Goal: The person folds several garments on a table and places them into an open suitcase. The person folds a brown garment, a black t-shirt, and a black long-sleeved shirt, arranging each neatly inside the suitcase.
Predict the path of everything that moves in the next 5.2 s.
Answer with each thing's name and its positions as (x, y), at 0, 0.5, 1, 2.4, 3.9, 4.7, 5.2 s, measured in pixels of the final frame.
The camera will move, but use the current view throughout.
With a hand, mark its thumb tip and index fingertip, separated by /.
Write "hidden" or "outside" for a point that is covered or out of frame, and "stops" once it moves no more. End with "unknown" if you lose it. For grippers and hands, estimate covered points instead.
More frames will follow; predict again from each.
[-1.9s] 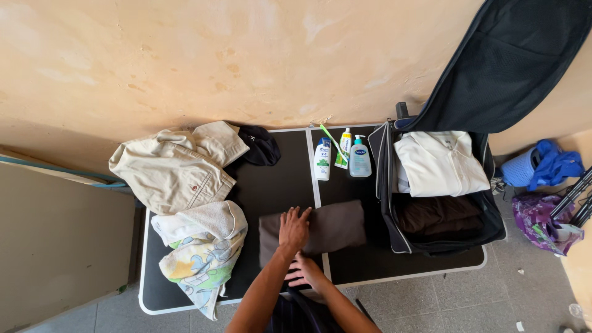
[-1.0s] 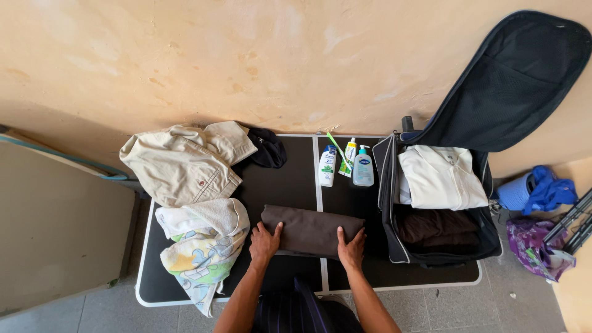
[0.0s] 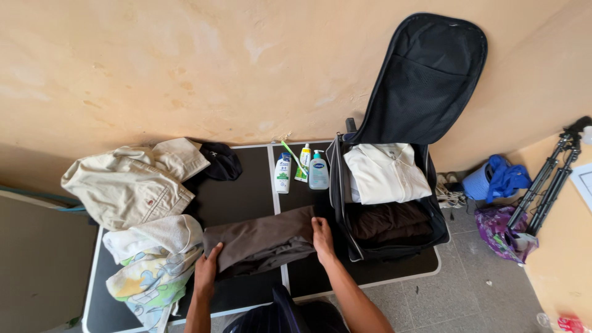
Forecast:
folded brown garment: (262, 242) (263, 218) (295, 210) (376, 214) (368, 222) stops
left hand: (220, 246)/(224, 250) (205, 229)/(211, 227) (248, 223)/(253, 223) (355, 219)/(339, 218) (380, 217)/(360, 200) (384, 239)/(358, 211) (367, 235)/(361, 240)
right hand: (314, 217)/(311, 220) (327, 197)/(325, 197) (364, 192)/(361, 191) (432, 207)/(438, 199) (400, 209)/(412, 197) (393, 210)/(409, 195) (400, 239)/(411, 245)

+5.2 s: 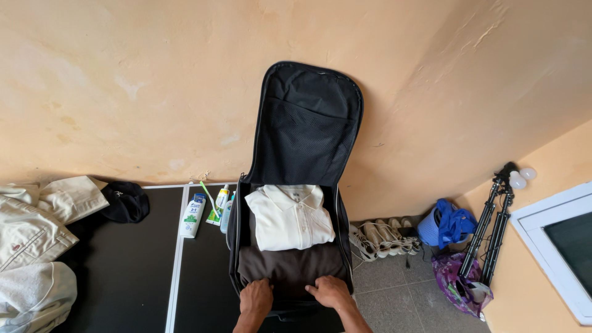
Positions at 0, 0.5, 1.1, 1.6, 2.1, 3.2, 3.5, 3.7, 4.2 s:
folded brown garment: (291, 268) (299, 267) (299, 263) (315, 271) stops
left hand: (273, 285)/(267, 290) (280, 269)/(261, 248) (280, 285)/(266, 257) (267, 272)/(261, 259) (203, 265)/(201, 250) (72, 259)/(73, 244) (64, 262)/(67, 249) (66, 266)/(71, 253) (66, 296)/(54, 278)
right hand: (306, 289)/(320, 296) (313, 259)/(332, 239) (311, 265)/(324, 247) (283, 269)/(295, 250) (225, 261)/(240, 240) (82, 257)/(102, 232) (76, 262)/(91, 236) (76, 269)/(87, 244) (71, 306)/(75, 279)

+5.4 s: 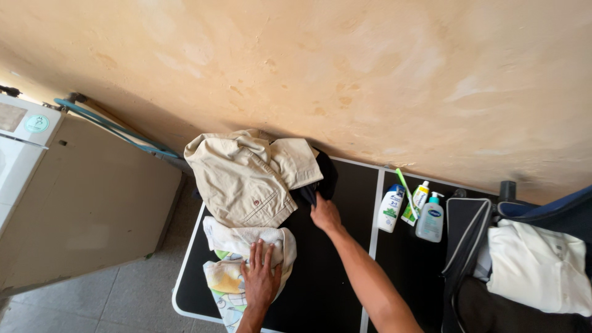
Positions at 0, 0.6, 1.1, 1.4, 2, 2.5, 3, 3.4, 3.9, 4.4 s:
black t-shirt with round white print: (320, 183) (322, 230) (344, 270) (359, 282) (387, 258) (438, 277) (413, 252) (382, 237) (375, 257) (384, 279)
dark navy-black garment: hidden hidden hidden (298, 229) (298, 219) (271, 219) (302, 255) stops
beige trousers: (248, 178) (248, 178) (248, 178) (248, 178) (298, 178) (303, 188) stops
left hand: (279, 267)/(272, 244) (274, 265)/(267, 241) (272, 266)/(266, 243) (283, 262)/(266, 239) (275, 229)/(273, 215) (247, 226)/(238, 214) (357, 284)/(347, 253) (330, 244)/(346, 233) (361, 252)/(359, 236) (375, 259)/(377, 245)
right hand: (312, 204)/(317, 191) (328, 261)/(324, 247) (360, 293)/(357, 287) (385, 298)/(383, 275) (443, 273)/(439, 248) (529, 312)/(515, 275) (509, 275)/(485, 241) (460, 254)/(440, 228) (413, 290)/(407, 263) (440, 288)/(443, 261)

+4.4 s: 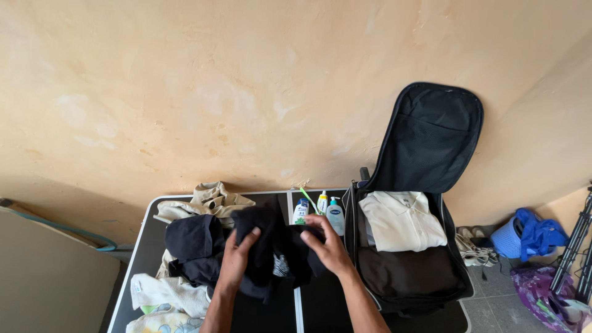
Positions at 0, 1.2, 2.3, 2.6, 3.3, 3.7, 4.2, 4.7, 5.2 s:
black t-shirt with round white print: (275, 250) (265, 243) (231, 257) (231, 263) (229, 267) (230, 267) (235, 263) (285, 168) (304, 200)
left hand: (256, 233)/(261, 225) (188, 255)/(187, 247) (171, 246)/(179, 239) (165, 261)/(174, 253) (159, 262)/(154, 269) (160, 273)/(164, 273) (153, 267)/(153, 275) (189, 179)/(191, 161) (202, 220)/(205, 203)
right hand: (303, 235)/(305, 218) (333, 243)/(336, 229) (276, 259)/(290, 244) (277, 254)/(282, 259) (281, 248)/(297, 238) (273, 256)/(288, 221) (290, 223)/(290, 214) (381, 118)/(384, 105) (398, 191)/(409, 182)

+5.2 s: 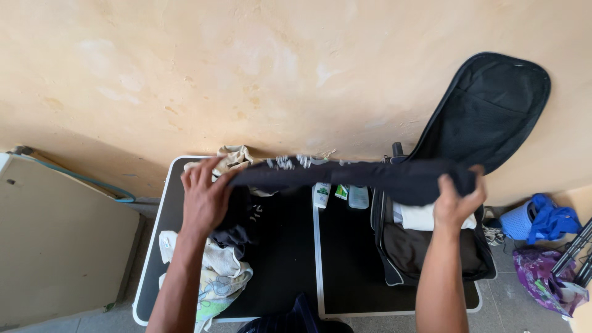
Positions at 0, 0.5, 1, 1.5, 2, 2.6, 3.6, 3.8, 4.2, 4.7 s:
black t-shirt with round white print: (342, 176) (288, 232) (285, 233) (286, 239) (288, 241) (283, 237) (287, 246) (284, 247) (290, 248) (280, 228)
left hand: (232, 186)/(237, 169) (259, 294)/(256, 281) (237, 268)/(232, 259) (217, 282)/(207, 250) (218, 269)/(198, 253) (205, 284)/(176, 283) (203, 292)/(191, 297) (187, 290)/(183, 292) (206, 306)/(196, 309) (173, 281)/(177, 268)
right hand: (444, 176)/(457, 167) (345, 303)/(351, 298) (355, 271)/(361, 263) (366, 279)/(377, 260) (350, 290)/(363, 270) (336, 296)/(343, 300) (379, 303)/(382, 307) (383, 301)/(384, 310) (354, 325)/(364, 327) (362, 253)/(363, 247)

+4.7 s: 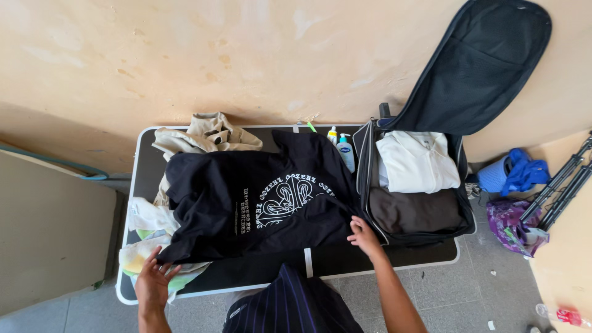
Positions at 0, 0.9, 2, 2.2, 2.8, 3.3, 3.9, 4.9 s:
black t-shirt with round white print: (266, 199) (266, 204) (256, 221) (255, 225) (254, 224) (259, 219) stops
left hand: (156, 257)/(160, 243) (140, 246)/(150, 255) (151, 259)/(136, 259) (226, 245)/(221, 239) (307, 230)/(305, 224) (302, 233)/(296, 242) (294, 231)/(292, 234) (298, 236)/(289, 232)
right hand: (350, 221)/(351, 216) (358, 235)/(361, 240) (339, 206)/(341, 203) (336, 231)/(331, 228) (331, 246)/(327, 238) (336, 236)/(337, 230) (345, 243)/(340, 225) (360, 238)/(360, 228)

